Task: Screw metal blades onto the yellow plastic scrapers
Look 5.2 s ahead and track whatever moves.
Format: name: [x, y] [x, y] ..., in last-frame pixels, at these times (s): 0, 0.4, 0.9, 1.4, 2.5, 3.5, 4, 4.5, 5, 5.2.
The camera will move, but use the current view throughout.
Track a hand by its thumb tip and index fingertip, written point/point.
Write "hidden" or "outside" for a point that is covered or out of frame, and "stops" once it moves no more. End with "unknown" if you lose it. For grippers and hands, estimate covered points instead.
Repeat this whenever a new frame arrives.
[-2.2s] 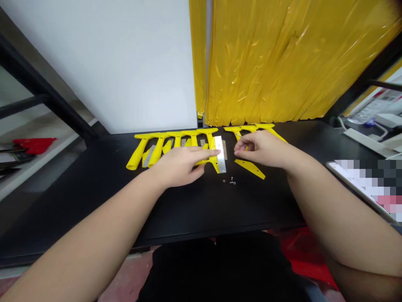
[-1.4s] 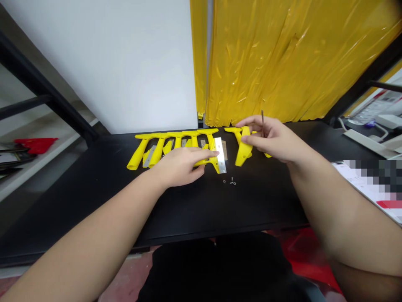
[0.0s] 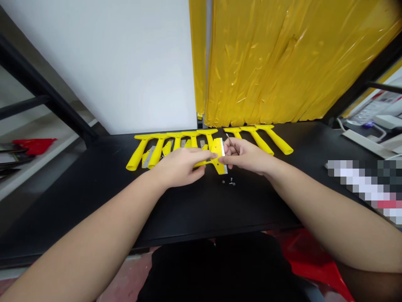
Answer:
yellow plastic scraper body: [205, 163] [205, 162] [206, 161] [199, 157] [210, 159] [212, 160] [212, 159] [216, 166] [203, 160] [202, 160]
metal scraper blade: [224, 154] [225, 154] [225, 154] [217, 151] [230, 164] [233, 166] [233, 166] [238, 175] [223, 153] [221, 154]
yellow plastic clamp plate: [219, 155] [219, 155] [220, 155] [212, 151] [224, 163] [227, 165] [227, 165] [232, 174] [217, 154] [216, 154]
small screwdriver: [234, 147] [237, 144] [238, 148] [229, 170] [240, 144] [239, 143] [239, 144] [239, 147] [244, 155] [237, 168]
left hand: [203, 165]/[216, 159] [204, 164]/[216, 161] [204, 163]/[216, 161] [198, 159]/[207, 155] [208, 166]/[218, 164] [210, 169]/[222, 167] [210, 169]/[221, 167] [213, 176]/[228, 175] [201, 163]/[212, 160] [201, 163]/[210, 159]
right hand: [216, 165]/[227, 155] [216, 158]/[225, 155] [218, 157]/[227, 156] [226, 182]/[222, 184] [218, 157]/[225, 152] [222, 156]/[228, 144] [223, 156]/[228, 143] [228, 164]/[226, 149] [235, 176]/[239, 171] [236, 188]/[236, 184]

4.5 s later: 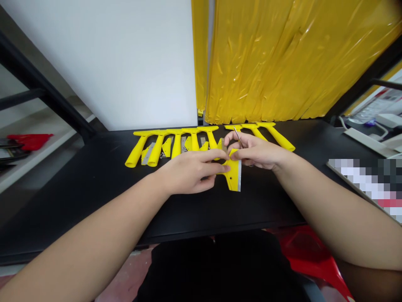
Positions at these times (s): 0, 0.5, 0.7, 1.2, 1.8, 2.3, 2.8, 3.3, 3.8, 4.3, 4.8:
yellow plastic scraper body: [217, 163] [203, 157] [202, 157] [202, 157] [203, 156] [201, 154] [202, 154] [202, 156] [202, 150] stops
metal scraper blade: [239, 172] [224, 150] [222, 151] [222, 151] [223, 137] [222, 137] [222, 138] [223, 141] [224, 143] [229, 140] [228, 141]
yellow plastic clamp plate: [233, 171] [218, 151] [217, 152] [217, 152] [218, 146] [217, 140] [218, 143] [219, 145] [219, 144] [222, 142] [222, 142]
small screwdriver: [241, 143] [245, 152] [238, 166] [236, 171] [234, 144] [235, 142] [238, 142] [236, 143] [242, 143] [240, 146] [240, 146]
left hand: [214, 174]/[229, 173] [202, 160]/[213, 157] [201, 160]/[211, 157] [200, 160]/[210, 157] [204, 157]/[215, 155] [203, 153]/[213, 149] [203, 155]/[215, 151] [204, 156]/[214, 152] [203, 156]/[219, 149] [204, 157]/[222, 152] [204, 156]/[221, 153]
right hand: [229, 161]/[227, 146] [236, 173]/[240, 169] [237, 186]/[237, 182] [235, 184]/[241, 184] [220, 154]/[225, 155] [212, 149]/[223, 142] [216, 154]/[221, 151] [217, 155]/[223, 152] [222, 140]/[225, 143] [227, 138]/[225, 140] [228, 139]/[228, 143]

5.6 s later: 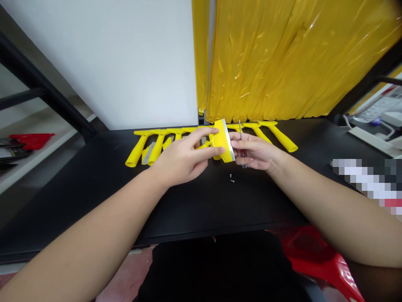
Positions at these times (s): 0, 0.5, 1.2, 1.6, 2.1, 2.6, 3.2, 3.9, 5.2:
yellow plastic scraper body: [203, 146] [203, 147] [195, 146] [187, 151] [187, 160] [188, 164] [192, 164] [185, 158] [188, 158]
metal scraper blade: [229, 140] [229, 141] [215, 123] [202, 113] [213, 127] [216, 130] [218, 131] [208, 127] [205, 120]
yellow plastic clamp plate: [223, 141] [223, 142] [212, 128] hidden hidden hidden hidden hidden hidden
small screwdriver: [242, 144] [243, 143] [244, 147] [235, 165] [247, 140] [245, 140] [244, 141] [241, 137] [238, 136]
small metal screw: [231, 175] [231, 175] [231, 175] [230, 161] [230, 144] [223, 147] [222, 148] [215, 136] [210, 133]
left hand: [204, 156]/[222, 152] [204, 157]/[223, 153] [199, 146]/[210, 137] [196, 137]/[189, 125] [201, 145]/[197, 134] [204, 150]/[202, 139] [208, 152]/[203, 140] [197, 142]/[195, 132] [201, 143]/[193, 131]
right hand: [230, 144]/[223, 141] [229, 146]/[224, 144] [231, 158]/[230, 155] [233, 179]/[229, 181] [229, 149]/[232, 148] [221, 151]/[228, 152] [218, 151]/[229, 151] [231, 146]/[233, 141] [233, 136]/[236, 142]

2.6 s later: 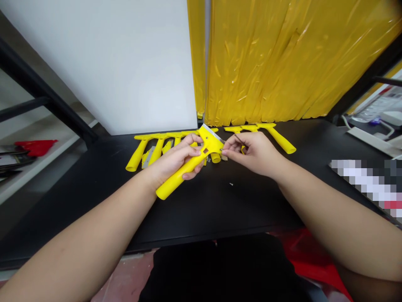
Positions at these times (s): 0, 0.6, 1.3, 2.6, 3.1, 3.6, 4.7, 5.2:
metal scraper blade: [214, 134] [216, 136] [207, 131] [204, 125] [203, 124] [206, 126] [201, 124] [202, 123]
small screwdriver: [243, 144] [242, 144] [239, 140] [236, 139] [234, 139] stops
small metal screw: [221, 151] [220, 153] [214, 141] [208, 137] [206, 134] [208, 135] [205, 133] [204, 132]
left hand: [203, 155]/[200, 143] [206, 156]/[201, 144] [196, 146]/[194, 136] [200, 147]/[191, 136] [200, 146]/[191, 138] [201, 149]/[193, 139] [199, 146]/[189, 136] [198, 146]/[189, 137]
right hand: [219, 155]/[227, 156] [216, 155]/[228, 154] [230, 149]/[232, 144] [232, 140]/[235, 145] [231, 136]/[236, 147] [232, 133]/[236, 147] [228, 138]/[234, 138] [229, 135]/[236, 142]

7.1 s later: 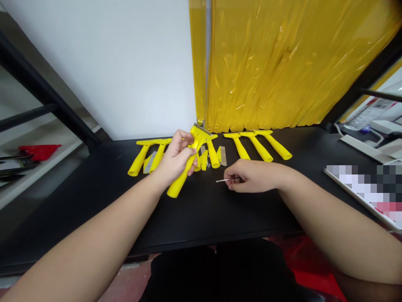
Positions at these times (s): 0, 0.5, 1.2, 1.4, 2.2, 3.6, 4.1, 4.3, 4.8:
yellow plastic scraper body: [188, 165] [192, 175] [196, 186] [196, 186] [189, 171] stops
metal scraper blade: [203, 129] [215, 140] [224, 151] [227, 154] [206, 138] [203, 132] [203, 132] [203, 132] [200, 129]
small screwdriver: [231, 180] [243, 146] [236, 149] [234, 148] [232, 147] [230, 147] [230, 147] [230, 148] [231, 144]
small metal screw: [227, 166] [225, 152] [220, 157] [215, 153] [201, 140] stops
left hand: [198, 150]/[190, 141] [207, 159]/[202, 147] [216, 166]/[213, 159] [218, 171]/[215, 160] [199, 152]/[194, 142] stops
right hand: [233, 189]/[235, 192] [223, 155]/[224, 152] [219, 158]/[223, 156] [218, 165]/[229, 152] [228, 150]/[229, 149] [227, 149]/[230, 153] [228, 147]/[230, 155] [228, 147]/[230, 155] [229, 147]/[232, 145]

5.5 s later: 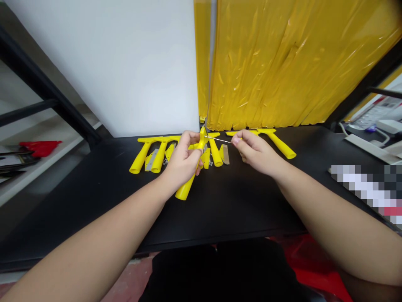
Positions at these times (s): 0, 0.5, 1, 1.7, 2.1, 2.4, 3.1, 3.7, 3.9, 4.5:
yellow plastic scraper body: [192, 171] [190, 168] [190, 168] [191, 167] [191, 167] [191, 166] [191, 154] stops
metal scraper blade: [204, 126] [201, 125] [202, 125] [203, 125] [204, 126] [205, 126] [212, 130] [217, 130] [219, 130] [203, 116]
small screwdriver: [234, 143] [233, 143] [234, 143] [233, 144] [233, 143] [232, 146] [227, 149] [226, 155] [227, 156] [252, 132]
left hand: [204, 151]/[200, 140] [201, 149]/[198, 138] [200, 150]/[198, 138] [200, 150]/[199, 138] [200, 150]/[199, 139] [200, 151]/[201, 140] [201, 151]/[203, 142] [200, 157]/[204, 149] [200, 161]/[206, 150] [204, 134]/[197, 132]
right hand: [231, 140]/[234, 147] [228, 144]/[231, 148] [228, 144]/[234, 143] [232, 136]/[236, 152] [231, 137]/[237, 153] [224, 146]/[233, 151] [223, 148]/[228, 157] [224, 152]/[228, 163] [225, 155]/[230, 166] [245, 140]/[247, 140]

